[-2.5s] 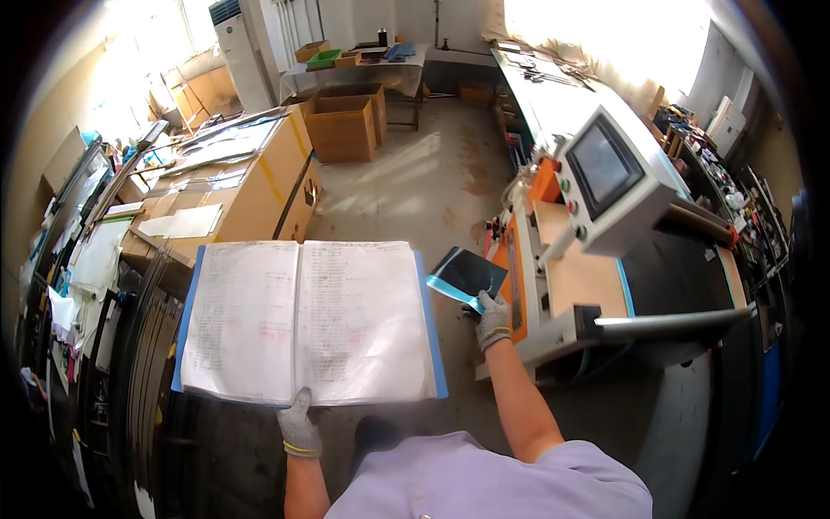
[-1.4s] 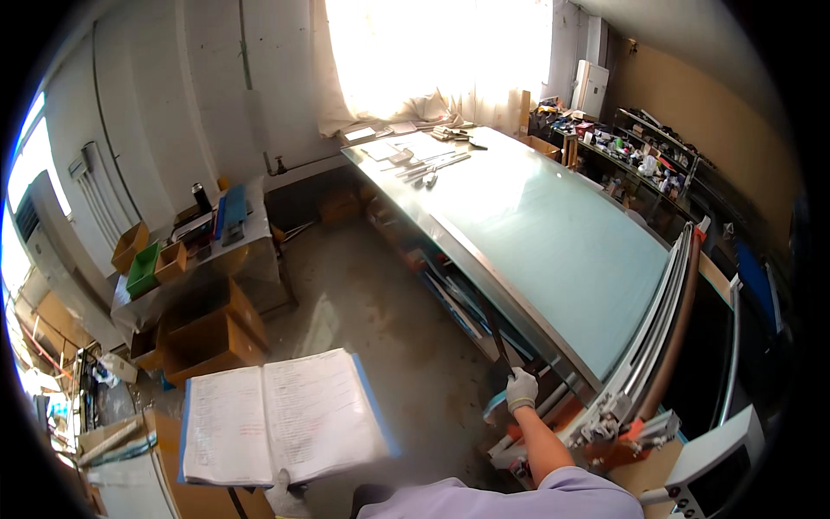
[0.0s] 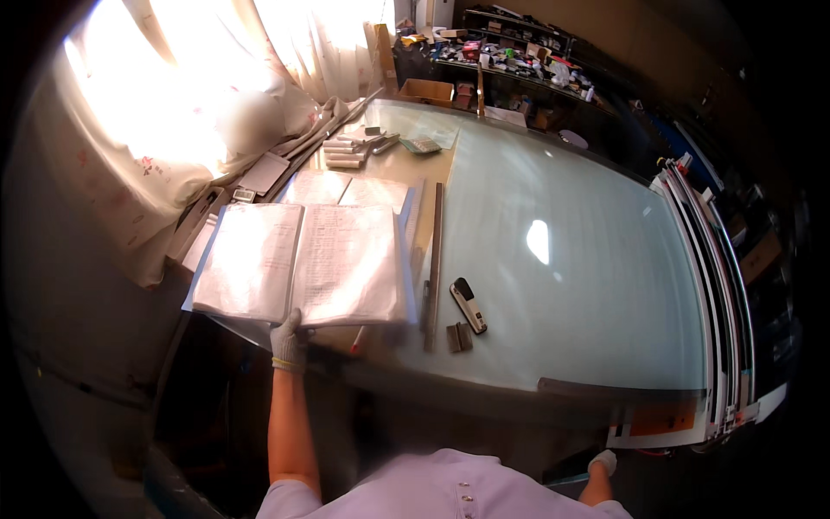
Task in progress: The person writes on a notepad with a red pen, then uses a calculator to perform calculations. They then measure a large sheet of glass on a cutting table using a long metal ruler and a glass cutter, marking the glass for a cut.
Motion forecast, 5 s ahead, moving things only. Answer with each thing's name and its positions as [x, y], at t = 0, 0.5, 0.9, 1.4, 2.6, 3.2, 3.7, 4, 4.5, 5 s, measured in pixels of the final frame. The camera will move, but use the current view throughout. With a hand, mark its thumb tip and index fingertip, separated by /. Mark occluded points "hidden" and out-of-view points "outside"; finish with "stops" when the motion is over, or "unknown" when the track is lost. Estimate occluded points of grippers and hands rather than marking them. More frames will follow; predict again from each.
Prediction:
open blue binder with white pages: [296, 265] [334, 201] [335, 207] stops
long dark film strip with blue edge: [565, 483] [550, 488] [586, 510] [541, 187] [568, 289] [562, 258] stops
red and white pen: [359, 337] [359, 337] [359, 337] [359, 337] [359, 337] [359, 337] [359, 337] [361, 337] [364, 336] [377, 342]
left hand: [295, 308]/[297, 305] [324, 231]/[328, 236] [299, 258]/[303, 257] [303, 311]/[309, 310] [374, 327]/[382, 325] [277, 313]/[269, 331] [246, 316]/[236, 318] [250, 321]/[240, 320] [261, 329]/[272, 312] [262, 324]/[273, 307]
right hand: [600, 461]/[601, 461] outside [719, 440]/[717, 446] [535, 245]/[534, 236] [545, 398]/[546, 398] [482, 386]/[484, 398] [388, 338]/[400, 334] [386, 347]/[402, 334] [381, 344]/[389, 341] [392, 343]/[399, 343]

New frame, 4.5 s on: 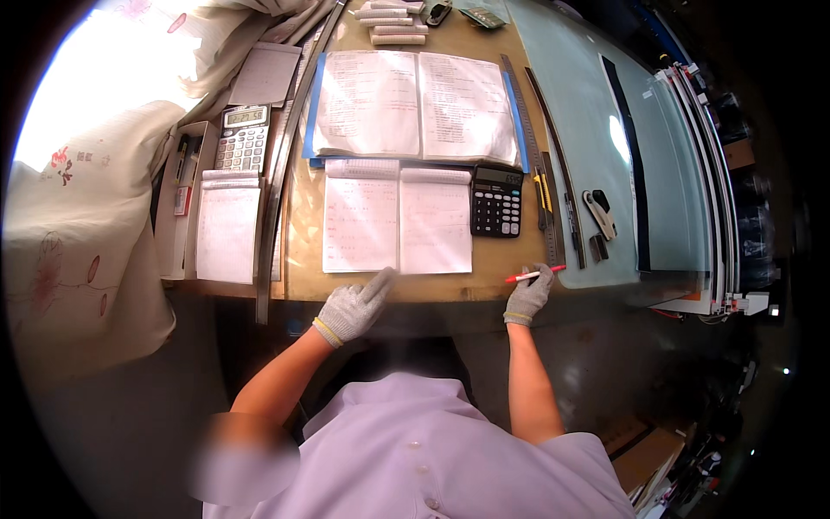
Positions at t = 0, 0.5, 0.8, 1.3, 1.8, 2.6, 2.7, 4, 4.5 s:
red and white pen: [536, 274] [533, 272] [533, 270] [533, 270] [533, 270] [529, 272] [530, 272] [256, 194] [278, 187]
white top-bound notepad: [228, 227] [228, 227] [228, 227] [228, 227] [228, 227] [228, 227] [228, 227] [229, 228] [249, 238]
left hand: [376, 307]/[389, 281] [381, 303]/[395, 276] [383, 301]/[395, 275] [384, 301]/[395, 275] [384, 301]/[392, 277] [379, 304]/[386, 280] [379, 304]/[386, 280] [255, 273]/[236, 248] [230, 251]/[193, 231]
right hand: [527, 269]/[538, 265] [527, 262]/[531, 259] [527, 261]/[530, 259] [526, 261]/[529, 258] [526, 262]/[528, 260] [521, 262]/[523, 261] [520, 262]/[523, 261] [257, 184]/[256, 176] [274, 199]/[275, 183]

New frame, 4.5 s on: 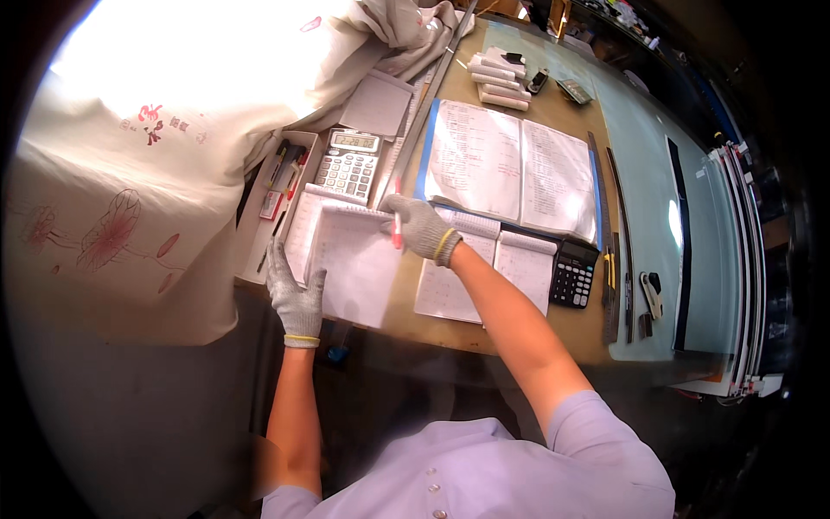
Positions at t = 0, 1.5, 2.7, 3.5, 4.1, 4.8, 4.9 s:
red and white pen: [397, 223] [515, 319] stops
white top-bound notepad: [353, 263] [516, 324] stops
left hand: [326, 270]/[289, 240] [474, 342]/[485, 320] stops
right hand: [382, 231]/[384, 216] [497, 304]/[502, 305] stops

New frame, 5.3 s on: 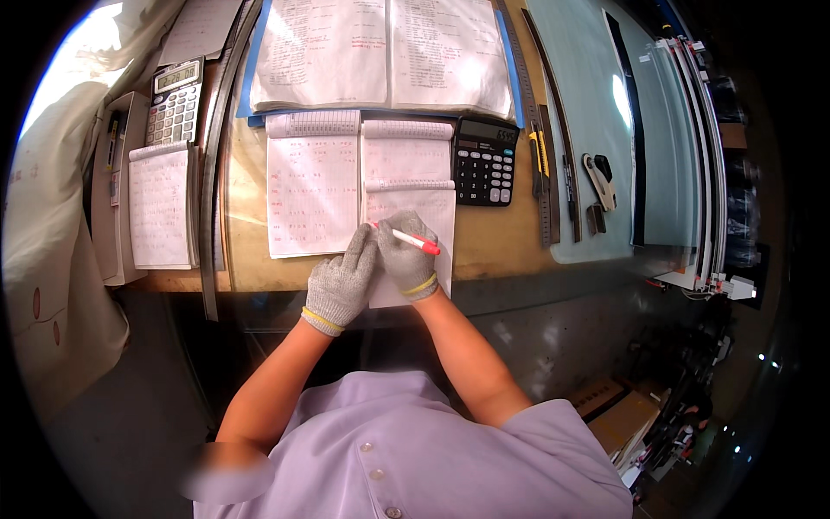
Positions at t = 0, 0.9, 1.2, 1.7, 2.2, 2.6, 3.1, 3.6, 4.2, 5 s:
red and white pen: [406, 237] [409, 235] [419, 240] [415, 238] [416, 238] [417, 238] [418, 238] [420, 236] [425, 235] [427, 237]
right hand: [377, 223]/[386, 225] [380, 220]/[390, 226] [389, 221]/[396, 225] [384, 222]/[393, 226] [386, 222]/[395, 228] [388, 220]/[396, 228] [389, 221]/[397, 229] [392, 221]/[399, 228] stops

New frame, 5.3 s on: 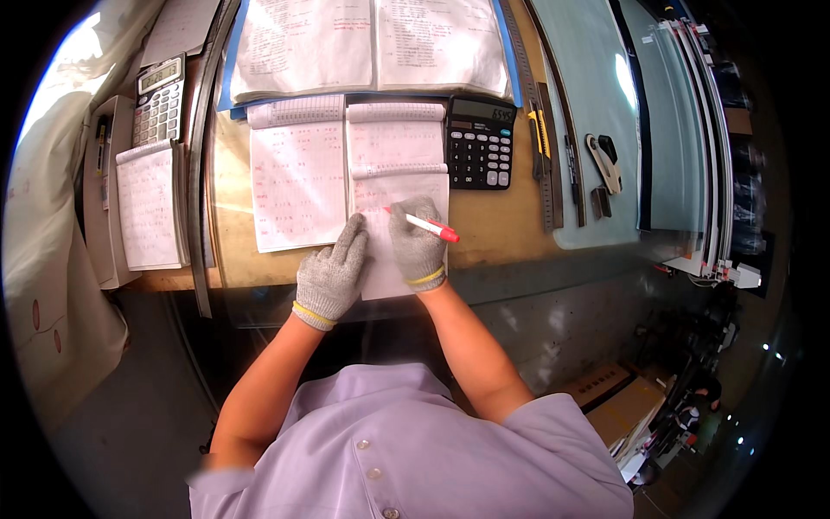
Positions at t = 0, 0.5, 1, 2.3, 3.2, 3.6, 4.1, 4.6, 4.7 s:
red and white pen: [423, 224] [422, 223] [420, 225] [426, 225] [431, 225] [430, 224] [445, 225] [436, 199] [424, 188]
right hand: [388, 207]/[398, 214] [389, 207]/[398, 215] [387, 209]/[397, 216] [394, 209]/[402, 215] [399, 208]/[406, 216] [401, 208]/[407, 215] [413, 205]/[413, 208] [422, 189]/[422, 166] [415, 182]/[412, 161]

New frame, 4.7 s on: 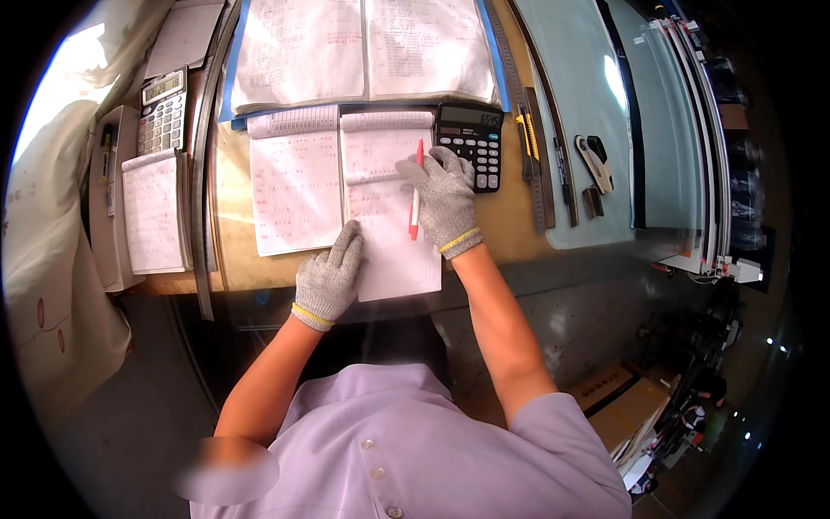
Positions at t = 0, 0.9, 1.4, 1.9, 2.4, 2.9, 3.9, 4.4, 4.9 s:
red and white pen: [416, 192] [443, 368] outside outside [453, 321] [513, 279] [564, 202] stops
white top-bound notepad: [393, 236] [394, 256] [378, 257] [383, 253] [273, 227] [158, 211] [148, 218] stops
left hand: [359, 262]/[357, 237] [367, 273]/[370, 251] [355, 276]/[359, 251] [361, 301]/[365, 279] [263, 274]/[267, 254] [130, 244]/[118, 237] [280, 247]/[247, 211] [274, 241]/[245, 211] [272, 240]/[247, 210]
right hand: [407, 187]/[404, 166] [408, 181]/[410, 155] [421, 220]/[417, 177] [429, 233]/[426, 191] [450, 232]/[447, 227] [495, 233]/[499, 226] [468, 168]/[482, 139] [474, 190]/[495, 164] [480, 187]/[500, 171]

